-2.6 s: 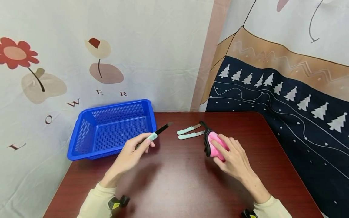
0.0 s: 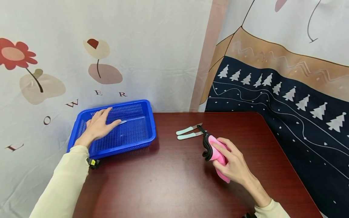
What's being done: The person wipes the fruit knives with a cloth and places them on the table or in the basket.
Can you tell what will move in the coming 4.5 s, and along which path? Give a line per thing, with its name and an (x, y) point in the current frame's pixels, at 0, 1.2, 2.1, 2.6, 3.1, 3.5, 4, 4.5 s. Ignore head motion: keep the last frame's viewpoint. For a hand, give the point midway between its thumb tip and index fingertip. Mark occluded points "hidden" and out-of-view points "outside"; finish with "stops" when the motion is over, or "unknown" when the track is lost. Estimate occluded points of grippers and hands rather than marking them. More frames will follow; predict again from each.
pink cloth with black trim: (216, 153) (230, 152) (233, 154) (233, 154) (232, 155) (230, 154) (223, 151) (200, 146)
mint-handled fruit knife: (191, 135) (191, 135) (191, 135) (193, 134) (193, 139) (189, 142) (181, 142) (177, 145)
left hand: (110, 113) (180, 125) (191, 138) (189, 139) (186, 142) (181, 146) (174, 144) (172, 146)
right hand: (210, 152) (223, 150) (227, 151) (227, 152) (226, 152) (225, 152) (216, 150) (195, 149)

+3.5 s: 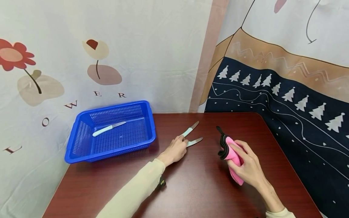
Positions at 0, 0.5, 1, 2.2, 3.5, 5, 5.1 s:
pink cloth with black trim: (231, 154) (223, 151) (201, 147) (195, 143) (201, 141) (202, 140) (204, 139)
mint-handled fruit knife: (190, 144) (183, 143) stops
left hand: (181, 147) (174, 145) stops
right hand: (225, 153) (217, 151) (195, 150) (190, 147) (196, 144) (197, 145) (199, 144)

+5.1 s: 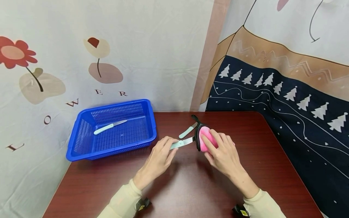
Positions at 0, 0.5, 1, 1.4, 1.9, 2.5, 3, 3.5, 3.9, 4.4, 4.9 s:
pink cloth with black trim: (205, 138) (220, 134) (206, 141) (189, 148) (195, 144) (203, 140) (219, 134) (202, 142) (190, 147) (193, 144) (199, 141)
mint-handled fruit knife: (182, 143) (182, 142) (182, 141) (175, 146) (180, 144) (182, 144) (181, 142) (182, 142) (175, 146) (178, 145) (183, 144)
right hand: (200, 143) (214, 137) (200, 144) (185, 152) (189, 149) (197, 145) (213, 138) (197, 146) (185, 151) (188, 149) (194, 146)

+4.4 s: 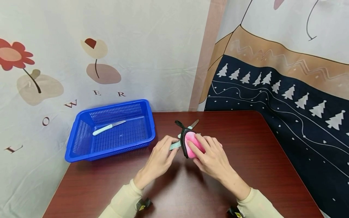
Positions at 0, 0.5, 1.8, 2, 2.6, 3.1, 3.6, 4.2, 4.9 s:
pink cloth with black trim: (191, 144) (198, 141) (198, 143) (189, 146) (188, 147) (193, 143) (202, 139) (219, 135) (218, 135)
right hand: (186, 148) (193, 146) (192, 147) (185, 151) (183, 151) (189, 148) (198, 143) (214, 139) (212, 139)

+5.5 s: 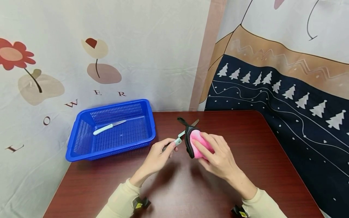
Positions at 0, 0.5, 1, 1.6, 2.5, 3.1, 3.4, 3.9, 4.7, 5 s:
pink cloth with black trim: (197, 144) (186, 148) (192, 143) (203, 138) (212, 134) (189, 144) (189, 144) (197, 139) (219, 132) (219, 132)
right hand: (190, 148) (181, 153) (187, 147) (199, 142) (207, 138) (185, 148) (185, 147) (192, 144) (213, 136) (213, 135)

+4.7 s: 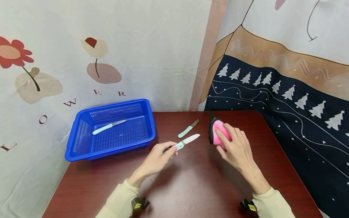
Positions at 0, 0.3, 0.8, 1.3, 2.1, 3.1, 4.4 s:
pink cloth with black trim: (219, 132) (219, 132) (199, 143) (189, 146) (199, 139) (221, 138) (225, 146)
mint-handled fruit knife: (182, 144) (181, 143) (180, 144) (173, 148) (181, 145) (172, 140) (127, 121)
left hand: (173, 151) (173, 150) (174, 150) (174, 150) (174, 152) (165, 144) (120, 124)
right hand: (213, 136) (213, 136) (192, 146) (184, 149) (194, 144) (216, 141) (220, 148)

